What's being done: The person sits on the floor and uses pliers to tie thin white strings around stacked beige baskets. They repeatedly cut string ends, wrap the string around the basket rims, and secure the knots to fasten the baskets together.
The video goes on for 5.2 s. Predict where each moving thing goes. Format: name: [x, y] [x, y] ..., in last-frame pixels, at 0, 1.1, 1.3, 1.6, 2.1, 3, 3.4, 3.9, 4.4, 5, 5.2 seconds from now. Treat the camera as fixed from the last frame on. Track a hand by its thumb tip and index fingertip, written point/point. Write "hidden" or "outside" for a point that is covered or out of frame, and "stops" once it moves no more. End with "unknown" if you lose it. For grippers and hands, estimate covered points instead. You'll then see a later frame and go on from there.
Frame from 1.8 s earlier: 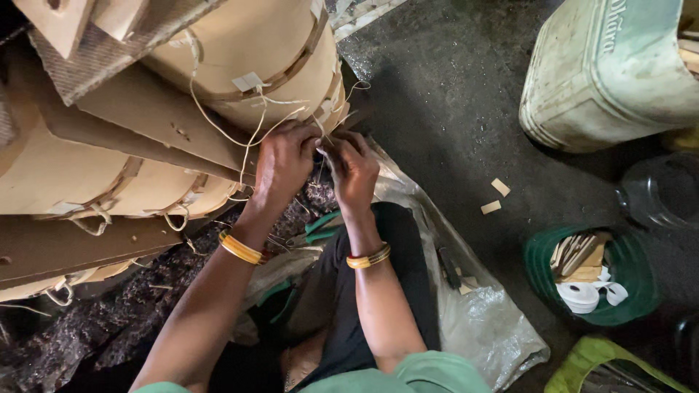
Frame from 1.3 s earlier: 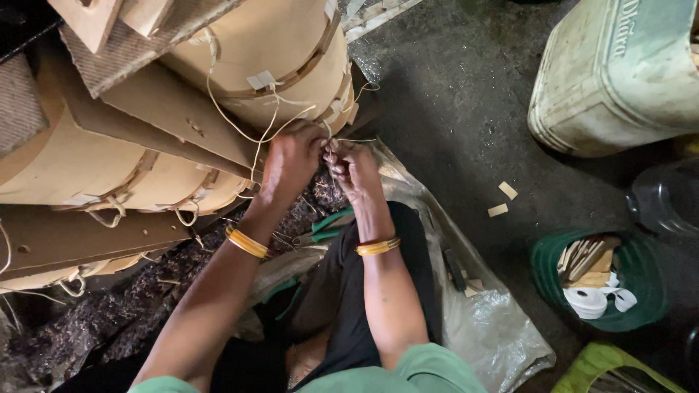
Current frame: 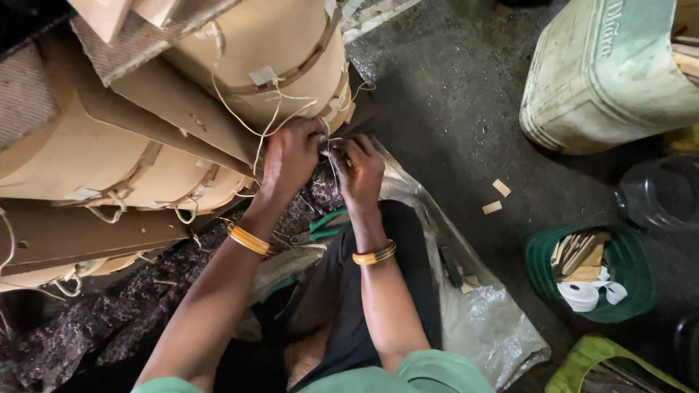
left hand: [319, 135]/[323, 128] [286, 120]/[278, 71] [316, 143]/[329, 129] [322, 132]/[325, 127] [319, 134]/[326, 128] [316, 138]/[325, 128] [313, 136]/[323, 126] [314, 136]/[325, 128] [313, 135]/[323, 124] [318, 137]/[325, 129] [317, 140]/[324, 131]
right hand: [331, 149]/[336, 142] [334, 135]/[327, 143] [342, 141]/[344, 147] [336, 144]/[340, 138] [340, 145]/[341, 145] [332, 140]/[332, 140] [341, 148]/[347, 140] [349, 139]/[360, 142] [349, 129]/[344, 147] [355, 140]/[362, 138] [332, 147]/[336, 140]

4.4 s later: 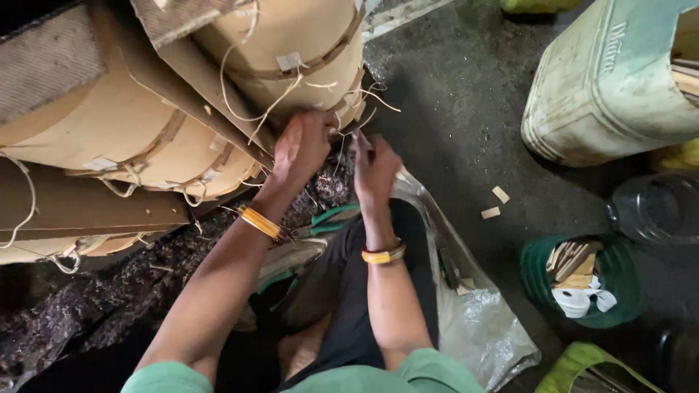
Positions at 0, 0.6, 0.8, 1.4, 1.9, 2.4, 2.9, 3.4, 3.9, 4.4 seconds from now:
green-handled pliers: [330, 218] [330, 218] [330, 218] [322, 206] [317, 199] [315, 201] [323, 190] [325, 187] [331, 190] hidden
left hand: [322, 130]/[332, 120] [326, 133]/[334, 125] [324, 136]/[332, 127] [335, 128]/[331, 121] [333, 129]/[327, 121] [313, 134]/[317, 118] [329, 136]/[329, 124] [330, 137]/[331, 125] [324, 139]/[323, 125] [335, 135]/[332, 118]
right hand: [357, 126]/[351, 143] [362, 138]/[368, 136] [340, 143]/[345, 136] [305, 227]/[314, 192] [311, 191]/[316, 181] [310, 189]/[308, 183] [316, 176]/[311, 170] [316, 172]/[308, 170] [328, 176]/[327, 175] [320, 192]/[319, 189]

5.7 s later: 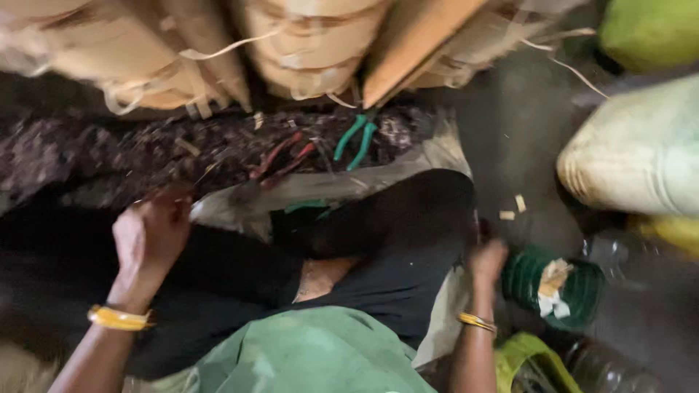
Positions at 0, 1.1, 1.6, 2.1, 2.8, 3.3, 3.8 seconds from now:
flat metal knife: [482, 235] [533, 188] [498, 128] [487, 109] [448, 138] [424, 151] hidden
thin white string: hidden [536, 58] [501, 63] [521, 63] [481, 93] hidden hidden
left hand: [192, 198]/[193, 191] [490, 55]/[497, 47] [435, 119]/[443, 103] [446, 119]/[450, 110] [422, 142]/[429, 153] [419, 175]/[423, 181] [420, 133]/[422, 110]
right hand: [485, 241]/[490, 241] [542, 190]/[544, 183] [504, 133]/[506, 117] [491, 103]/[486, 84] [471, 146]/[452, 125] [452, 179]/[440, 149] unknown

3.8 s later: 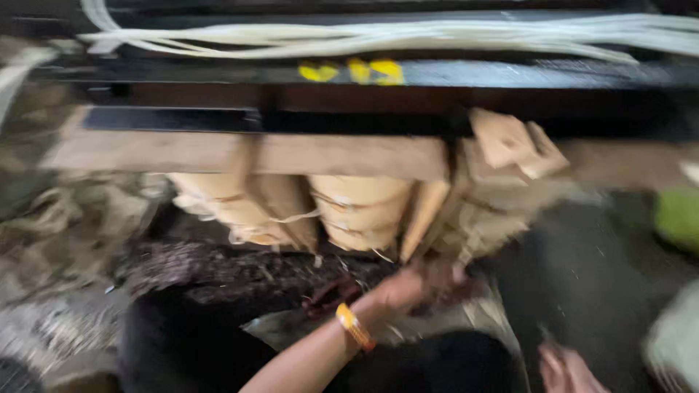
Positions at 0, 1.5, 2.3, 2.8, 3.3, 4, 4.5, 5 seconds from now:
flat metal knife: hidden [537, 266] [544, 281] [563, 255] [574, 262] [585, 262] [564, 255] [566, 265]
thin white string: hidden [494, 245] [502, 257] [495, 248] [496, 254] [508, 275] [495, 292] [494, 292]
left hand: [454, 282]/[465, 267] [491, 296]/[505, 282] [496, 306]/[506, 295] [495, 305]/[508, 295] [496, 300]/[510, 294] [530, 250]/[526, 228] [518, 248]/[528, 227] [517, 253]/[526, 231]

